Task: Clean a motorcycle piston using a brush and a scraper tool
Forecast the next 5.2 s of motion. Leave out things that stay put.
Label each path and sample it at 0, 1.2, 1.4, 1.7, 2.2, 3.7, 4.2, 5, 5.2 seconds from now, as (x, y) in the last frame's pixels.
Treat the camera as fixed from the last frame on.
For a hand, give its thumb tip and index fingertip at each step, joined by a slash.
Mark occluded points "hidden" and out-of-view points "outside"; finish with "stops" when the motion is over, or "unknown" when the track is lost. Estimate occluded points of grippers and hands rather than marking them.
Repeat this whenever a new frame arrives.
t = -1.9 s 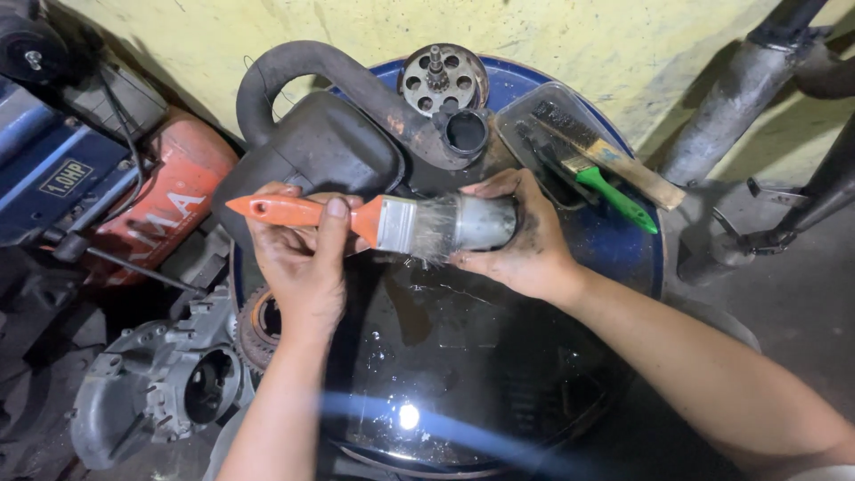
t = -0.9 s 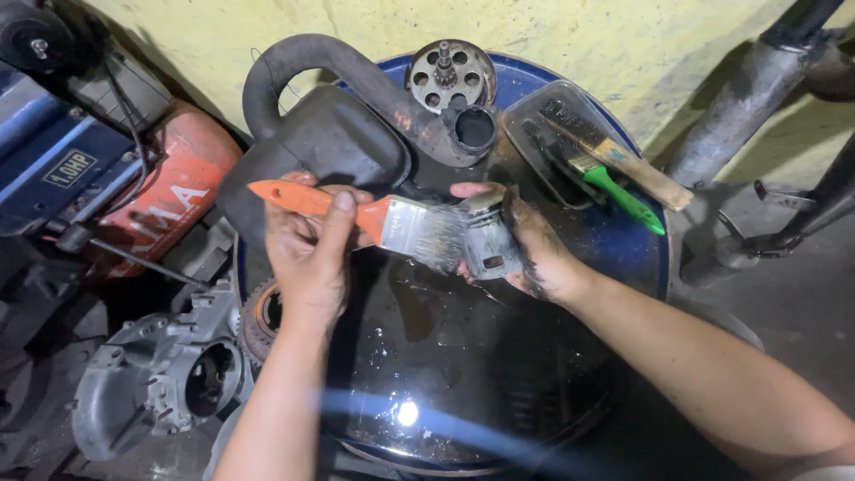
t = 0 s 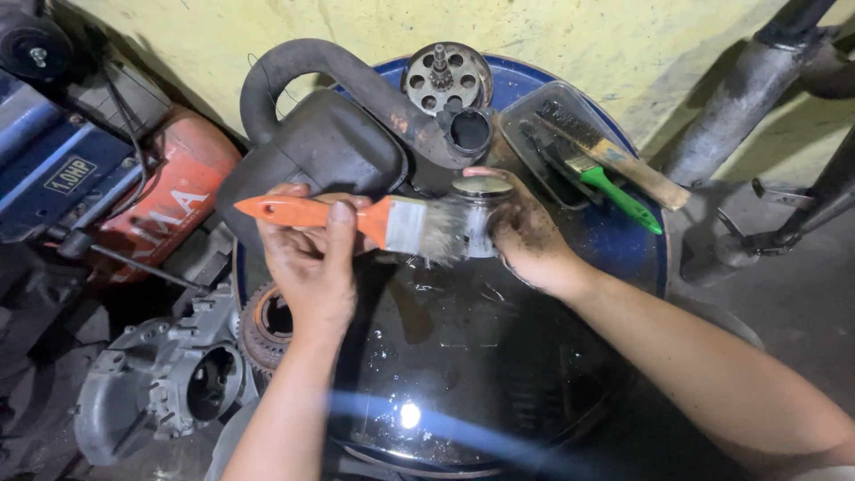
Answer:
orange-handled paintbrush: (355, 222) (362, 173) (518, 138) (585, 142) (570, 158) (364, 224) (347, 214) (365, 217) (393, 225)
silver motorcycle piston: (478, 216) (472, 215) (473, 226) (482, 231) (480, 234) (471, 224) (471, 229) (480, 230) (485, 222)
left hand: (342, 208)/(301, 194) (377, 170)/(328, 155) (511, 144)/(539, 122) (550, 142)/(569, 164) (554, 176)/(572, 146) (336, 218)/(278, 194) (310, 205)/(268, 187) (336, 211)/(294, 200) (363, 211)/(318, 198)
right hand: (499, 204)/(466, 174) (446, 253)/(466, 188) (440, 254)/(469, 169) (447, 258)/(467, 200) (462, 261)/(467, 198) (447, 265)/(455, 183) (454, 254)/(449, 193) (507, 177)/(468, 181) (525, 175)/(479, 176)

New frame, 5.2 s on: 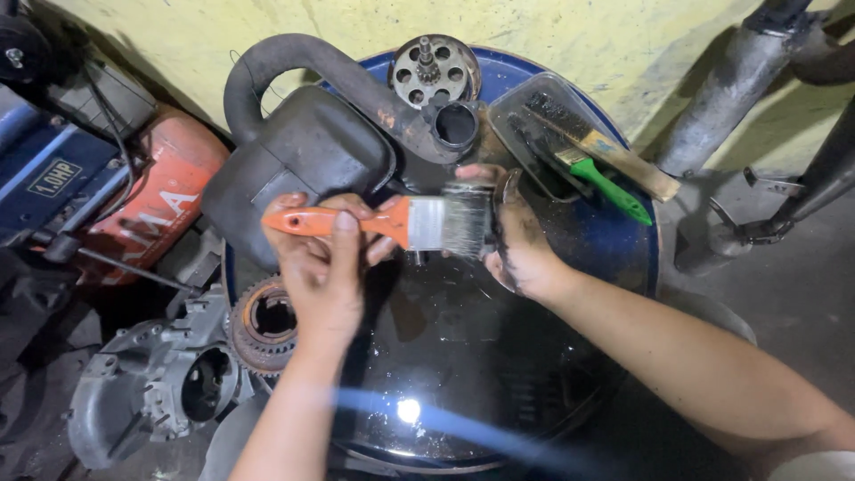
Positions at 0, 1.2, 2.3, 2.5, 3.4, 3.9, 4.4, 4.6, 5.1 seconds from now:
orange-handled paintbrush: (377, 223) (354, 218) (348, 216) (364, 219) (345, 215) (356, 217) (340, 215) (363, 220) (332, 214)
silver motorcycle piston: (473, 218) (463, 206) (466, 202) (469, 194) (474, 207) (473, 215) (468, 206) (461, 209) (468, 214)
left hand: (346, 209)/(299, 197) (317, 206)/(274, 193) (309, 207)/(264, 196) (334, 208)/(288, 188) (302, 207)/(262, 194) (314, 210)/(277, 196) (301, 205)/(255, 196) (320, 213)/(278, 199) (288, 205)/(239, 190)
right hand: (511, 169)/(466, 171) (472, 174)/(452, 185) (485, 171)/(476, 149) (486, 183)/(485, 156) (475, 195)/(467, 179) (473, 183)/(434, 189) (479, 180)/(452, 171) (477, 193)/(438, 173) (444, 259)/(443, 186)

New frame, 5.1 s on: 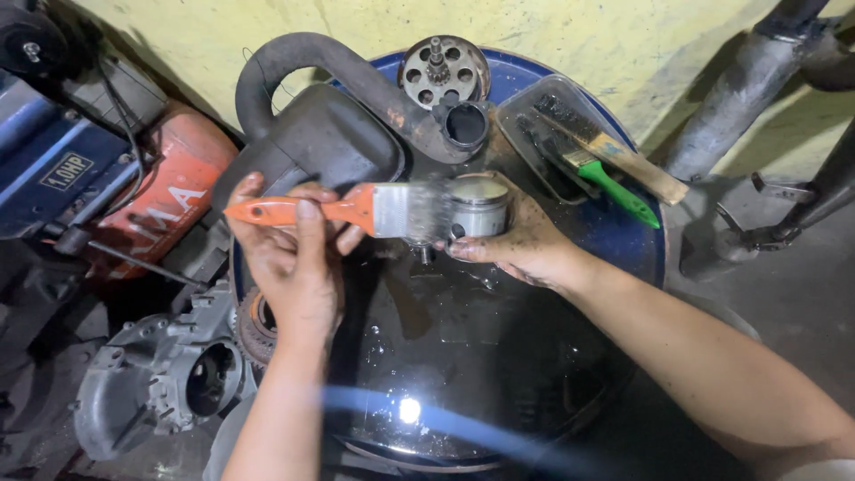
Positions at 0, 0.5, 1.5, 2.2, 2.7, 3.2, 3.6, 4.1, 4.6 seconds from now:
orange-handled paintbrush: (342, 211) (326, 211) (339, 214) (325, 208) (344, 211) (345, 214) (332, 213) (330, 212) (357, 224)
silver motorcycle piston: (476, 214) (469, 213) (453, 242) (458, 233) (464, 213) (464, 205) (468, 221) (467, 234) (468, 240)
left hand: (300, 201)/(252, 186) (280, 205)/(235, 191) (306, 200)/(259, 183) (281, 199)/(240, 188) (302, 199)/(261, 182) (301, 200)/(264, 184) (287, 202)/(251, 184) (286, 202)/(251, 185) (311, 207)/(270, 186)
right hand: (452, 257)/(451, 186) (441, 263)/(439, 186) (445, 274)/(448, 211) (473, 201)/(433, 184) (478, 193)/(456, 156) (495, 195)/(470, 156) (454, 270)/(465, 170) (453, 266)/(463, 198) (453, 270)/(451, 206)

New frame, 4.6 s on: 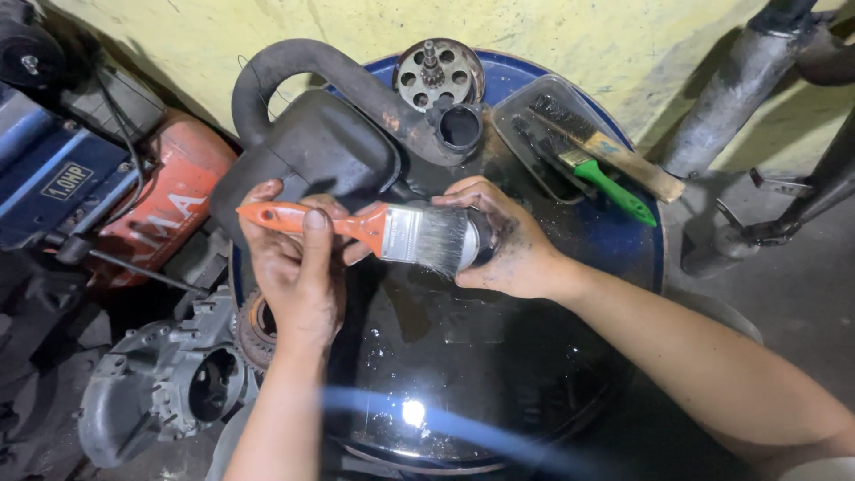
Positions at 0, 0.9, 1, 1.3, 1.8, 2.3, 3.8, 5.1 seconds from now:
orange-handled paintbrush: (354, 227) (333, 219) (335, 221) (313, 215) (477, 209) (590, 205) (562, 191) (562, 191)
silver motorcycle piston: (466, 240) (472, 228) (476, 217) (468, 219) hidden hidden hidden (461, 226)
slim black scraper brush: (549, 160) (549, 160) (549, 160) (549, 160) hidden hidden hidden (375, 186)
left hand: (307, 211)/(267, 191) (292, 201)/(253, 185) (301, 203)/(257, 182) (293, 211)/(221, 196) (582, 201)/(610, 187) (574, 193)/(568, 208) (600, 124)/(626, 94) (267, 194)/(285, 187)
right hand: (451, 271)/(448, 208) (460, 266)/(449, 196) (460, 261)/(450, 189) (458, 261)/(448, 187) (454, 264)/(452, 221) (438, 284)/(436, 229) (440, 281)/(439, 193) (455, 252)/(457, 195)

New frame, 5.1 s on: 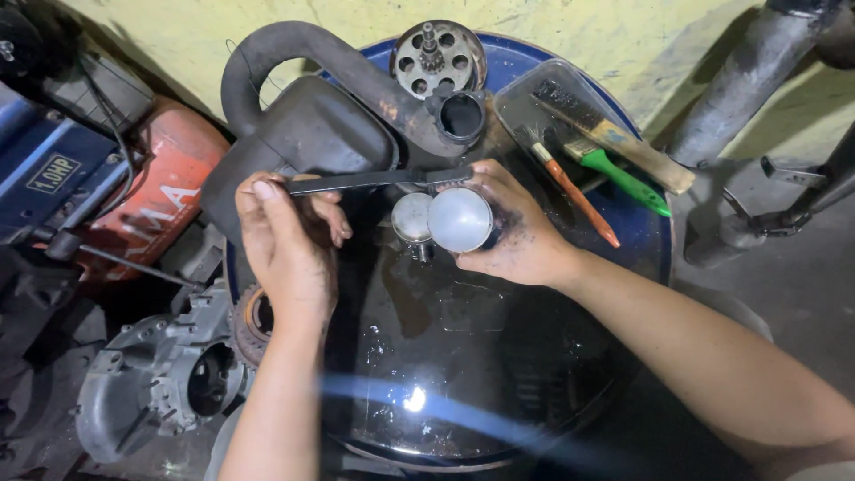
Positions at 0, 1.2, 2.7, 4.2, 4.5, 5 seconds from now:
slim black scraper brush: (371, 179) (386, 206) (401, 214) (366, 190) (364, 186) (370, 178)
left hand: (258, 190)/(276, 182) (355, 196)/(329, 185) (358, 193)/(341, 177) (341, 179)/(318, 168) (354, 175)/(318, 157) (367, 165)/(326, 146)
right hand: (455, 248)/(457, 189) (455, 245)/(441, 186) (445, 238)/(448, 189) (447, 254)/(439, 188) (443, 241)/(439, 182) (437, 232)/(440, 178)

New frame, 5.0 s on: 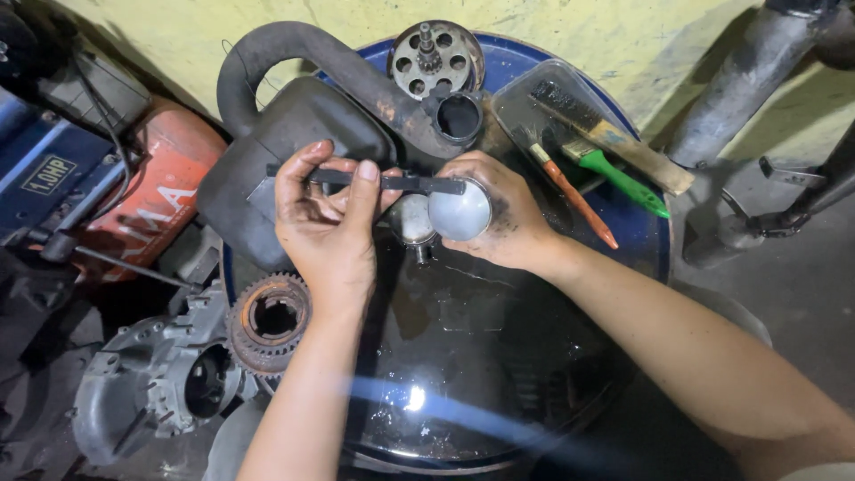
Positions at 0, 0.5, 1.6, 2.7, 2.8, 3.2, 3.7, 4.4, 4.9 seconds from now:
slim black scraper brush: (367, 179) (361, 178) (370, 198) (363, 197) (356, 195) (354, 195) (351, 198) (373, 206) (374, 210)
left hand: (364, 167)/(323, 147) (358, 164)/(322, 144) (366, 186)/(337, 162) (363, 183)/(331, 162) (356, 180)/(325, 160) (355, 184)/(321, 161) (321, 184)/(290, 164) (368, 195)/(339, 172) (373, 196)/(343, 173)

